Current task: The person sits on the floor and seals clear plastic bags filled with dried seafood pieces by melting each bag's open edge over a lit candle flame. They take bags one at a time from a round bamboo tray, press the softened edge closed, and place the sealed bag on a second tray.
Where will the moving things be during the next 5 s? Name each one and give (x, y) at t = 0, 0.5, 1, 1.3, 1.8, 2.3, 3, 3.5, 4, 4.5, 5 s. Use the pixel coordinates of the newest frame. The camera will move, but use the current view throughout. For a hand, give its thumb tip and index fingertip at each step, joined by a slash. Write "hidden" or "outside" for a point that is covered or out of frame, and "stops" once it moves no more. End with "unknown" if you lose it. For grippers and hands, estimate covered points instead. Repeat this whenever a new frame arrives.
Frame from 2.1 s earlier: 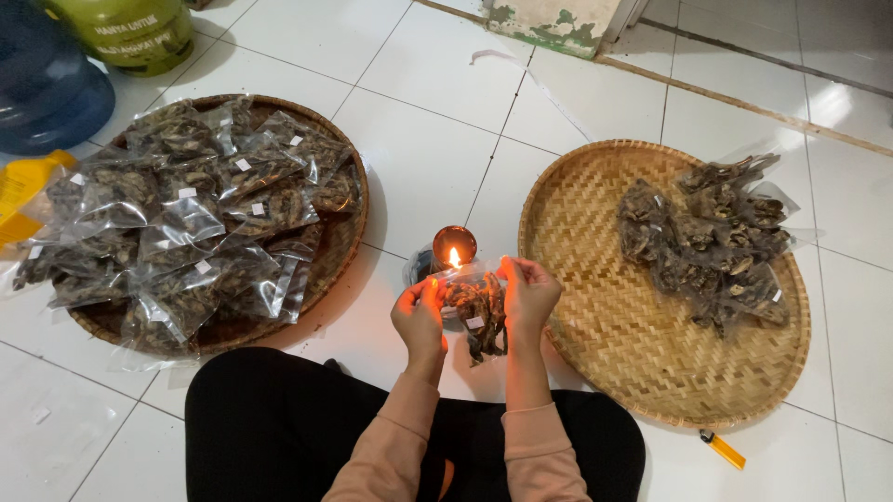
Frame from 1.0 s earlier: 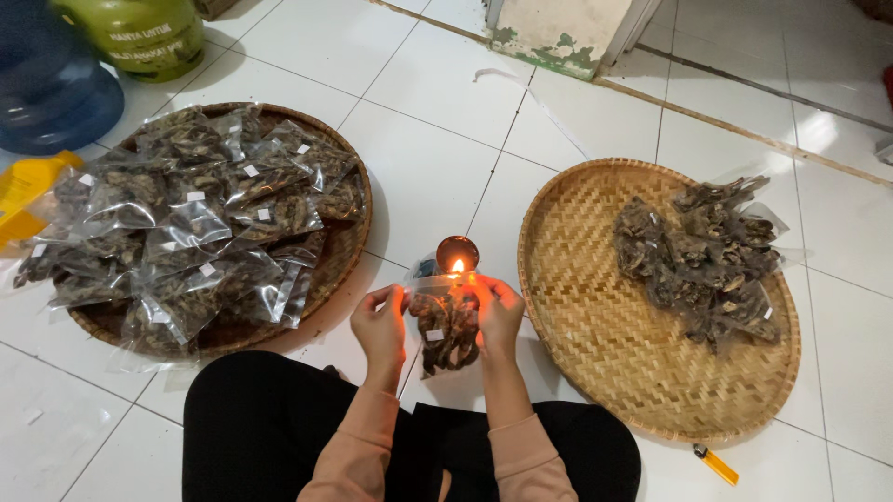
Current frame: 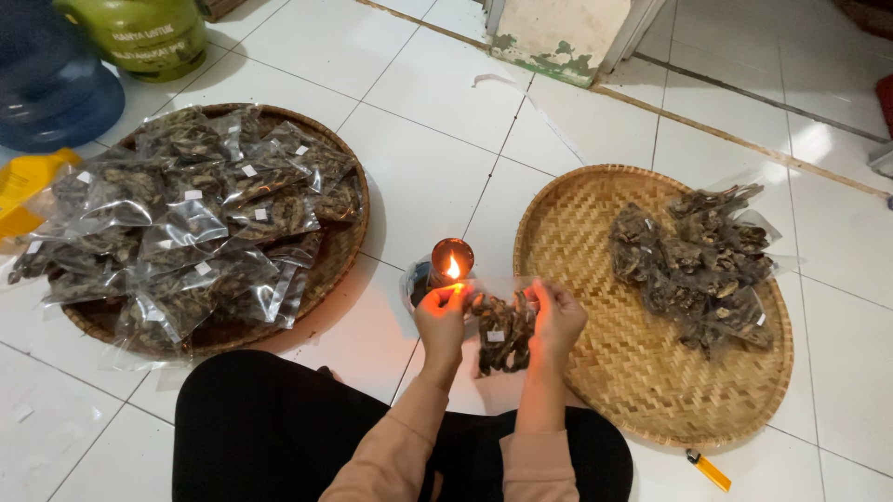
clear plastic bag of dried seafood: (502, 329) (480, 347) (473, 374) (474, 384) (467, 360) (451, 349) (448, 340) (444, 334) (441, 331) (413, 343) (332, 376)
left hand: (462, 286)/(464, 288) (425, 319)/(440, 311) (434, 354)/(443, 313) (461, 364)/(469, 354) (422, 337)/(424, 330) (397, 302)/(413, 299) (397, 309)/(413, 311) (398, 308)/(414, 310) (394, 305)/(411, 308) (361, 313)/(378, 315) (277, 336)/(291, 334)
right hand: (539, 278)/(537, 282) (540, 320)/(538, 316) (519, 356)/(518, 353) (502, 361)/(501, 358) (506, 317)/(504, 313) (475, 301)/(473, 303) (468, 292)/(473, 288) (467, 287)/(477, 288) (463, 285)/(472, 288) (438, 301)/(447, 298) (402, 331)/(388, 329)

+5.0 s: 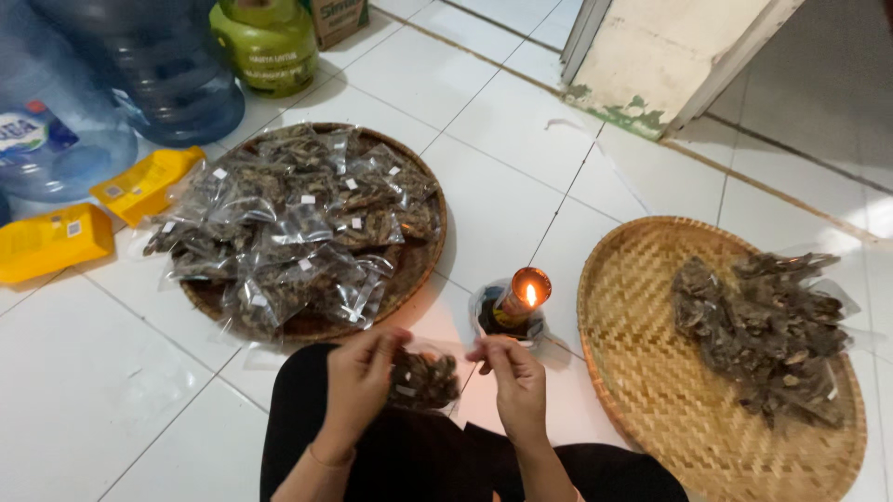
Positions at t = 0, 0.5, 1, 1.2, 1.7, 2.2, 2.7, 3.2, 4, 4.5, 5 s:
clear plastic bag of dried seafood: (421, 378) (419, 297) (418, 243) (417, 226) (403, 218) stops
clear plastic bag of dried seafood: (702, 300) (702, 300) (708, 286) (702, 285) (732, 323) (602, 411) (595, 431) (565, 405) (558, 377) (559, 382) (551, 370)
left hand: (393, 333)/(402, 334) (289, 200)/(280, 213) unknown
right hand: (495, 346)/(480, 342) (739, 395)/(732, 393) (712, 280)/(739, 286) (717, 275)/(724, 291) (796, 293)/(795, 300) (740, 402)/(708, 395) (690, 439)/(678, 419) (663, 394)/(658, 381) (645, 379)/(633, 366) (628, 397)/(641, 367) (621, 382)/(626, 378)

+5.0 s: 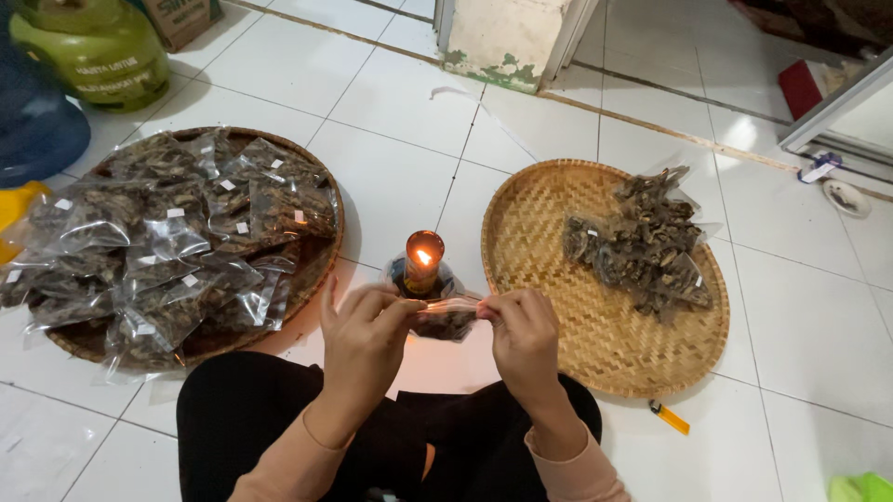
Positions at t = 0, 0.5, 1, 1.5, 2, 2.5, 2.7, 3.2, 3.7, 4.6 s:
clear plastic bag of dried seafood: (445, 318) (453, 339) (448, 365) (446, 431) (467, 405) (449, 418) (444, 413) (432, 381) (424, 332) (413, 329)
left hand: (416, 315)/(416, 304) (433, 334)/(443, 314) (431, 358)/(437, 341) (411, 428)/(406, 420) (420, 433)/(414, 389) (429, 404)/(432, 392) (429, 403)/(429, 382) (422, 340)/(422, 337) (415, 287)/(413, 287) (393, 281)/(392, 286)
right hand: (484, 307)/(485, 302) (470, 322)/(467, 317) (467, 347)/(455, 334) (468, 405)/(463, 393) (513, 394)/(501, 383) (462, 394)/(454, 380) (450, 390)/(445, 379) (465, 318)/(457, 324) (429, 291)/(431, 284) (427, 279)/(419, 283)

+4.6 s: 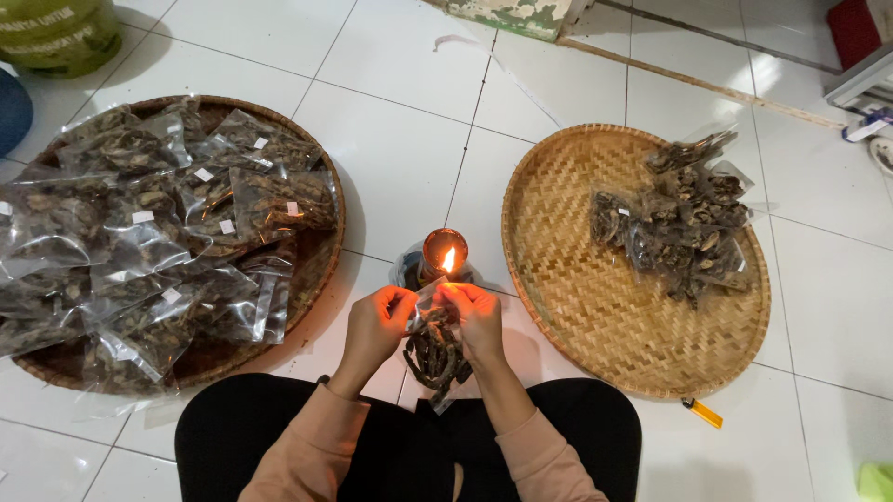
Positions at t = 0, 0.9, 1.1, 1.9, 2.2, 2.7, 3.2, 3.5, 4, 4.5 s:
clear plastic bag of dried seafood: (437, 349) (444, 337) (443, 340) (448, 336) (450, 334) (453, 331) (454, 327) (457, 326) (460, 326) (464, 326)
left hand: (412, 297)/(410, 299) (421, 286)/(421, 293) (418, 289)/(419, 296) (422, 287)/(425, 296) (424, 286)/(428, 293) (420, 289)/(420, 294) (417, 289)/(423, 294) (417, 288)/(423, 293) (420, 286)/(419, 280) (422, 283)/(422, 278)
right hand: (449, 287)/(440, 292) (459, 278)/(450, 283) (457, 280)/(448, 285) (460, 277)/(452, 283) (464, 275)/(456, 279) (469, 273)/(461, 275) (473, 271)/(465, 274) (475, 271)/(468, 272) (481, 269)/(474, 271) (487, 269)/(481, 270)

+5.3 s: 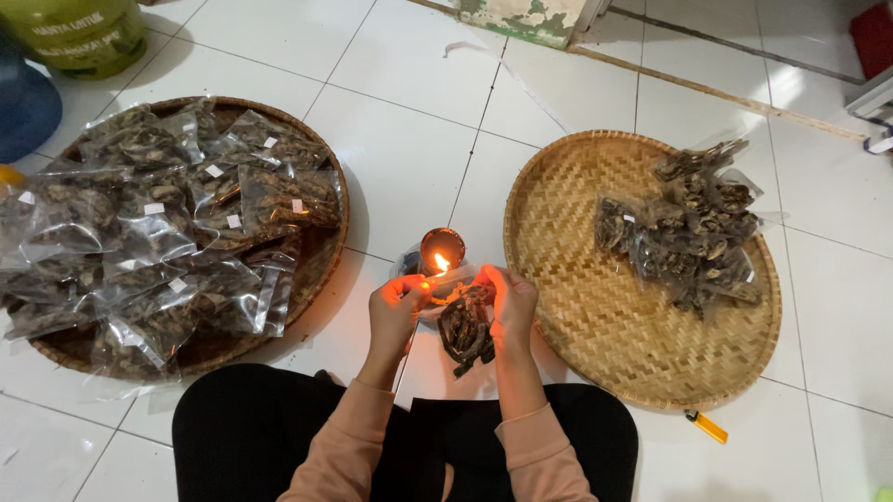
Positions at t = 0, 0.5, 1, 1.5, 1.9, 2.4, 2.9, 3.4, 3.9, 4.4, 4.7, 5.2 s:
clear plastic bag of dried seafood: (465, 322) (466, 321) (473, 320) (481, 320) (486, 318) (495, 315) (495, 313) (487, 313) (473, 316) (471, 316) (486, 314) (494, 311)
left hand: (428, 283)/(429, 286) (422, 281)/(425, 278) (429, 281)/(434, 277) (436, 277)/(439, 276) (440, 278)/(446, 273) (448, 278)/(455, 274) (446, 279)/(453, 273) (436, 278)/(442, 273) (418, 282)/(419, 280) (417, 283)/(418, 281) (437, 275)/(444, 272) (445, 274)/(451, 269)
right hand: (491, 268)/(486, 269) (492, 265)/(487, 267) (503, 265)/(497, 267) (512, 265)/(506, 265) (519, 264)/(514, 267) (529, 267)/(524, 266) (528, 265)/(523, 264) (517, 263)/(512, 264) (497, 262)/(492, 263) (495, 262)/(490, 263) (518, 261)/(513, 262) (526, 261)/(520, 262)

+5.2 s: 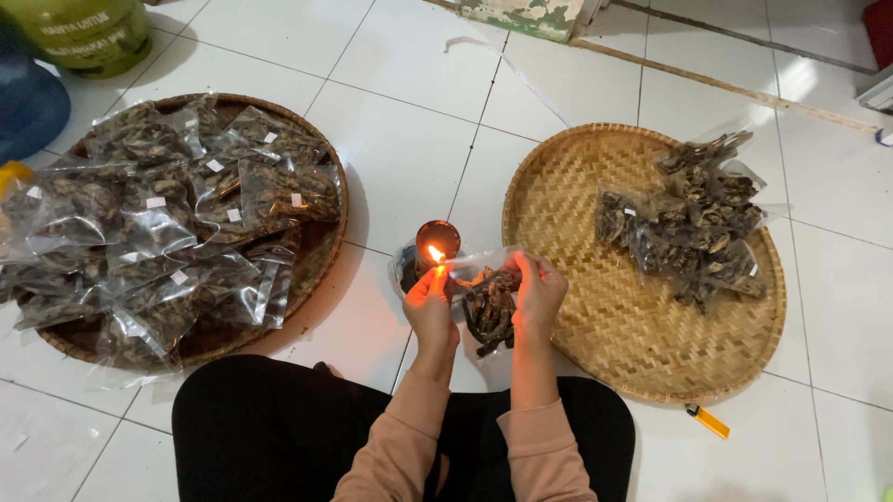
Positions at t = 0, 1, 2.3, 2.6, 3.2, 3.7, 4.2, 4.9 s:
clear plastic bag of dried seafood: (490, 303) (469, 303) (439, 316) (432, 322) (450, 311) (469, 305) (491, 301) (548, 366)
left hand: (441, 266)/(447, 261) (413, 273)/(417, 270) (382, 293)/(388, 291) (376, 301)/(381, 298) (395, 283)/(399, 281) (416, 268)/(418, 265) (441, 264)/(448, 259) (477, 343)/(492, 329)
right hand: (522, 253)/(516, 254) (493, 253)/(489, 253) (455, 261)/(449, 268) (448, 267)/(442, 274) (471, 252)/(465, 255) (493, 248)/(488, 251) (522, 248)/(515, 253) (616, 332)/(605, 327)

